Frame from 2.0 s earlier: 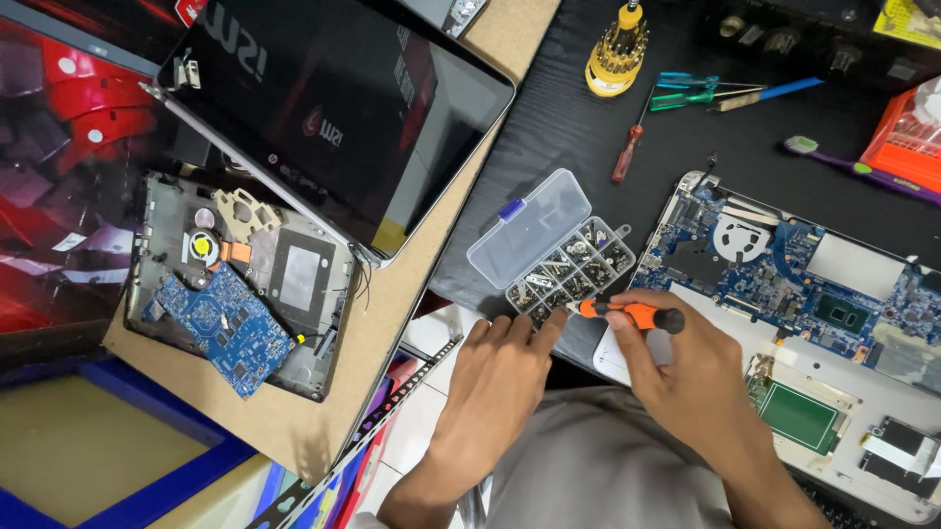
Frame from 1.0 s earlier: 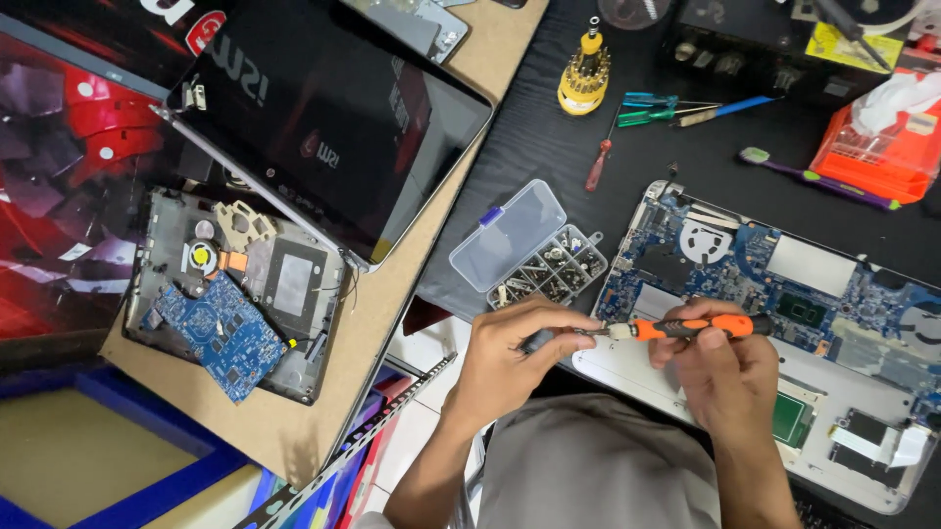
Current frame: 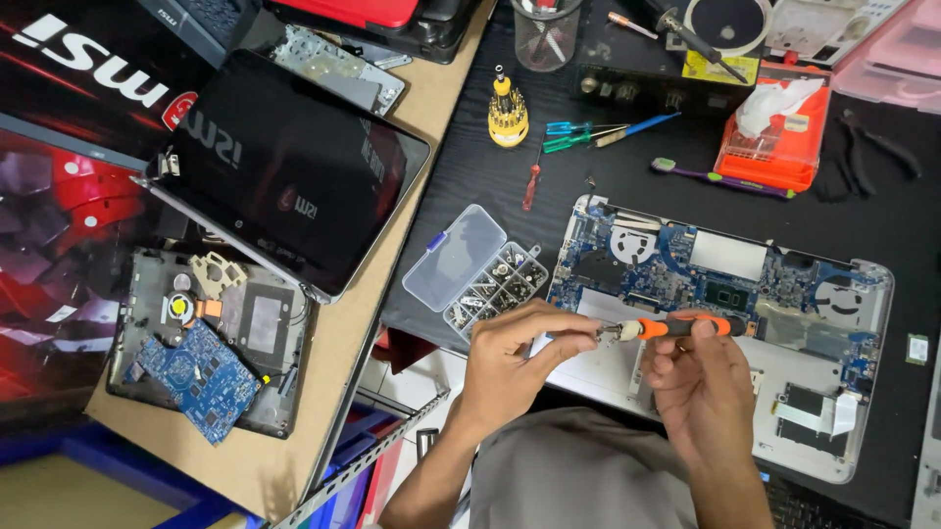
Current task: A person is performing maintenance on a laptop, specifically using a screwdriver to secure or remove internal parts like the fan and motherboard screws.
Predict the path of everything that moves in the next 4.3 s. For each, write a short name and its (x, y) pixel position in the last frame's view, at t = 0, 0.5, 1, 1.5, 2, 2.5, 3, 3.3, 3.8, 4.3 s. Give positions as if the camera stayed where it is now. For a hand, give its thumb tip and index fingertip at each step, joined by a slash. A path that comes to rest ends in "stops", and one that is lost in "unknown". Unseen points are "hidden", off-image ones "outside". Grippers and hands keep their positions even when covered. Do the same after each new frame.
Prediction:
orange and black screwdriver: (675, 328) (685, 334) (687, 332) (696, 329) (691, 329) (696, 335) (697, 344) (695, 342) (680, 341) (669, 343)
left hand: (590, 340)/(594, 325) (619, 353)/(612, 325) (609, 338)/(617, 325) (512, 326)/(515, 313) (497, 316)/(499, 307) (526, 335)/(520, 311) (622, 359)/(615, 352) (618, 350)/(614, 345) (611, 344)/(601, 346) (601, 342)/(598, 336)
right hand: (703, 326)/(674, 323) (712, 331)/(683, 327) (716, 331)/(686, 327) (723, 325)/(692, 327) (722, 323)/(691, 333) (728, 328)/(697, 337) (731, 341)/(702, 346) (727, 342)/(699, 347) (710, 336)/(691, 350) (696, 335)/(684, 351)

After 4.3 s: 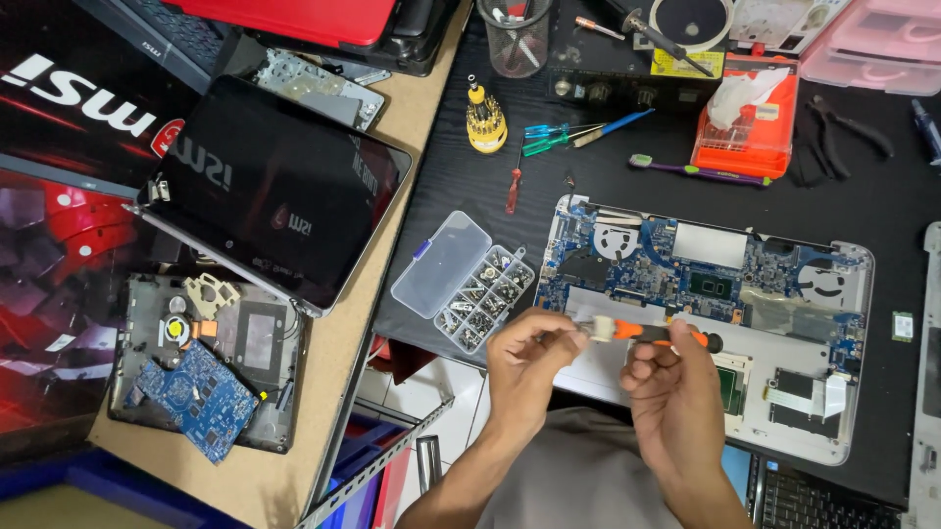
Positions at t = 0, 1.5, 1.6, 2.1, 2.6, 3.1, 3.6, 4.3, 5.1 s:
orange and black screwdriver: (653, 334) (698, 342) (701, 347) (711, 359) (697, 339) (698, 341) (702, 359) (771, 404) (911, 448)
left hand: (584, 337)/(580, 331) (489, 325)/(487, 309) (532, 338)/(529, 308) (624, 363)/(625, 354) (490, 327)/(488, 312) (517, 336)/(513, 312) (615, 356)/(618, 346) (652, 363)/(651, 358) (801, 383)/(805, 379)
right hand: (678, 324)/(668, 341) (722, 333)/(702, 339) (727, 337)/(701, 340) (746, 348)/(708, 352) (729, 328)/(710, 337) (729, 333)/(703, 348) (739, 350)/(697, 368) (804, 413)/(784, 391) (934, 455)/(903, 431)

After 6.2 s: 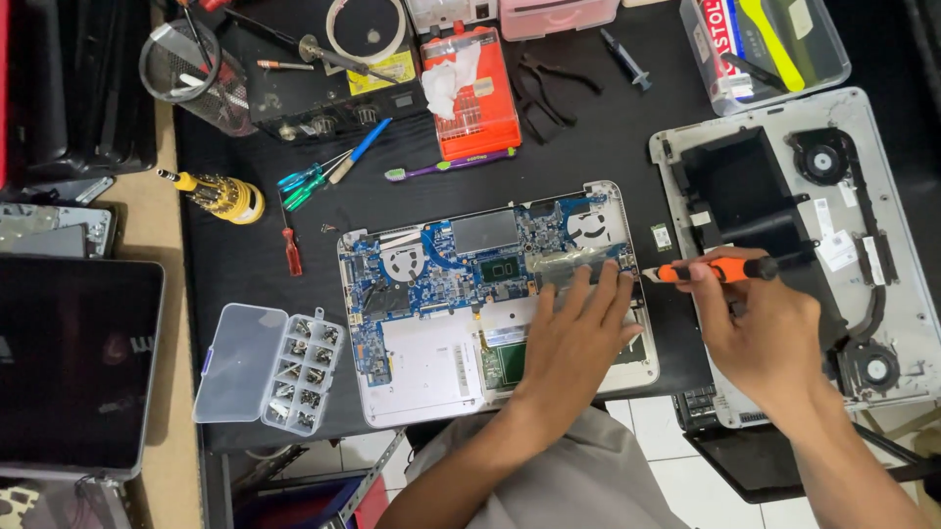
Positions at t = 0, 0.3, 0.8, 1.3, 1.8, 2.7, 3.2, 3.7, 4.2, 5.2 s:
orange and black screwdriver: (706, 270) (692, 264) (679, 259) (658, 263) (649, 263) (646, 266) (649, 266) (652, 264) (649, 268) (716, 296)
left hand: (639, 325)/(627, 275) (639, 324)/(628, 271) (638, 318)/(629, 271) (643, 323)/(626, 273) (644, 326)/(625, 274) (650, 342)/(625, 278) (652, 344)/(624, 279) (650, 346)/(623, 276) (653, 346)/(627, 278) (617, 368)/(617, 305)
right hand: (700, 275)/(710, 300) (682, 269)/(686, 258) (666, 274)/(670, 252) (687, 265)/(675, 272) (688, 269)/(685, 276) (711, 275)/(674, 278) (649, 253)/(678, 269) (686, 279)/(681, 284) (685, 265)/(673, 269) (706, 303)/(701, 278)

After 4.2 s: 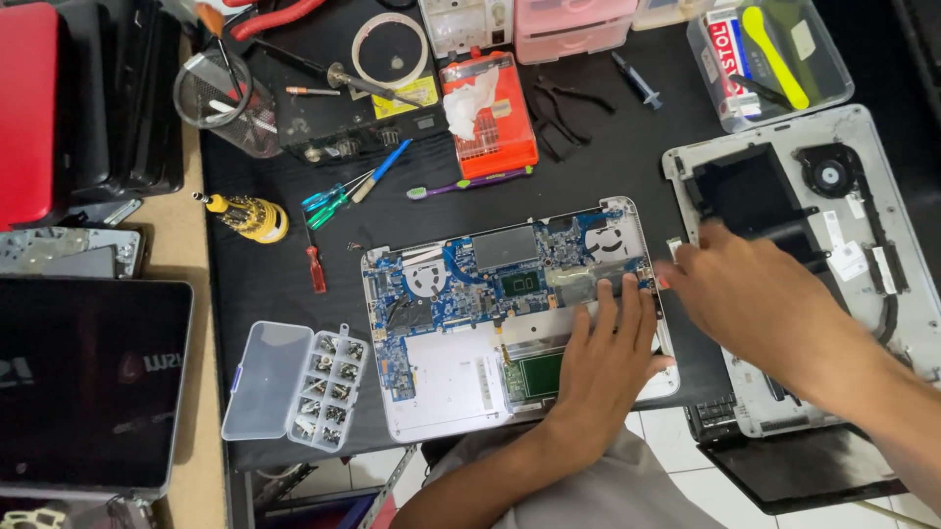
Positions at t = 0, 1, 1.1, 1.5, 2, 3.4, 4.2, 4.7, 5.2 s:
orange and black screwdriver: (666, 281) (739, 308) (692, 339) (596, 400) (557, 394) (529, 418) (535, 413) (529, 408) (527, 421)
left hand: (672, 357)/(645, 291) (639, 380)/(638, 318) (605, 384)/(598, 369) (520, 412)/(502, 391) (481, 404)/(478, 386) (434, 429)/(433, 415) (449, 430)/(431, 398) (450, 449)/(426, 389) (458, 473)/(379, 479)
right hand: (701, 278)/(689, 281) (729, 316)/(724, 291) (691, 356)/(685, 327) (590, 408)/(582, 385) (557, 400)/(546, 383) (525, 429)/(525, 412) (533, 419)/(527, 394) (550, 411)/(529, 398) (542, 420)/(521, 409)

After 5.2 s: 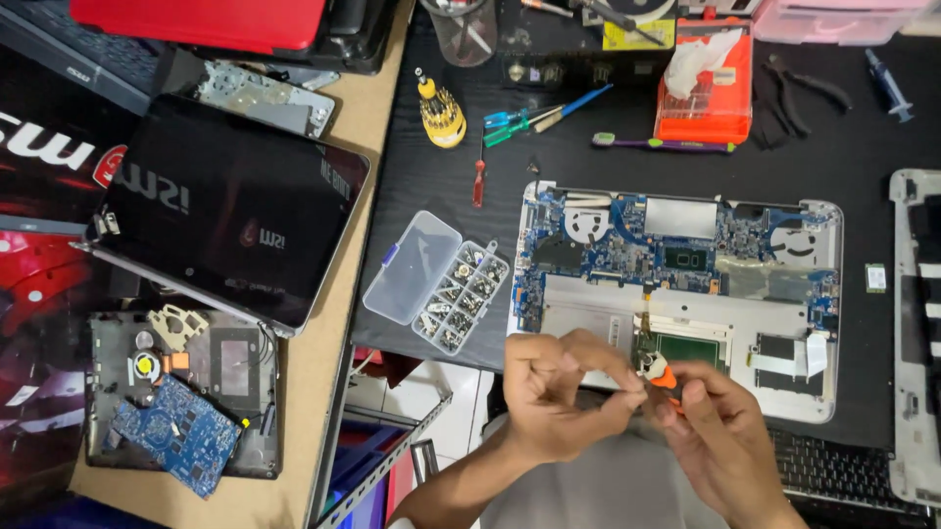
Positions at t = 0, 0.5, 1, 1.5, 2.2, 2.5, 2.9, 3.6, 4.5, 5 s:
orange and black screwdriver: (670, 388) (665, 386) (688, 369) (679, 350) (788, 350) (709, 346) (655, 344) (618, 330) (499, 291) (466, 292)
left hand: (638, 397)/(569, 372) (637, 385)/(576, 369) (627, 374)/(595, 343) (614, 345)/(594, 333) (585, 418)/(585, 414) (437, 359)/(449, 345) (432, 352)/(440, 328) (419, 348)/(429, 323) (422, 347)/(436, 332) (421, 349)/(429, 352)
right hand: (693, 390)/(663, 376) (687, 384)/(645, 378) (710, 370)/(687, 359) (689, 363)/(687, 340) (813, 341)/(799, 328) (708, 342)/(701, 332) (648, 342)/(648, 330) (611, 334)/(613, 320) (486, 293)/(492, 286) (454, 303)/(472, 297)

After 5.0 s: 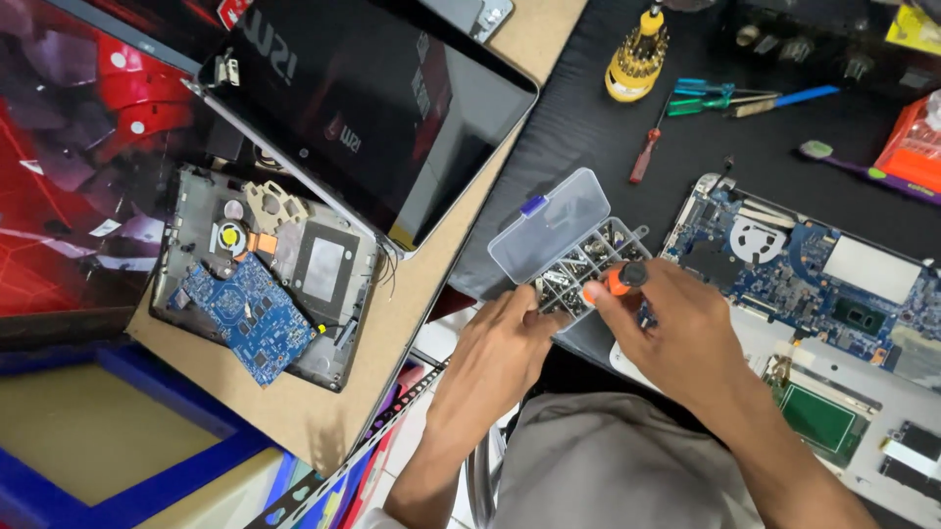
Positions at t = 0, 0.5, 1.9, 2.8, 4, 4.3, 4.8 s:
orange and black screwdriver: (615, 282) (615, 279) (671, 280) (692, 289) (712, 294) stops
left hand: (547, 327)/(552, 332) (542, 326)/(548, 321) (583, 319)/(588, 300) (597, 318)/(606, 308) (623, 320)/(627, 307) (598, 318)/(603, 308) (597, 317)/(593, 302)
right hand: (598, 289)/(618, 289) (590, 281)/(610, 279) (693, 271)/(665, 271) (718, 281)/(688, 278) (738, 285)/(704, 279) (742, 283)/(705, 280) (732, 283)/(700, 277)

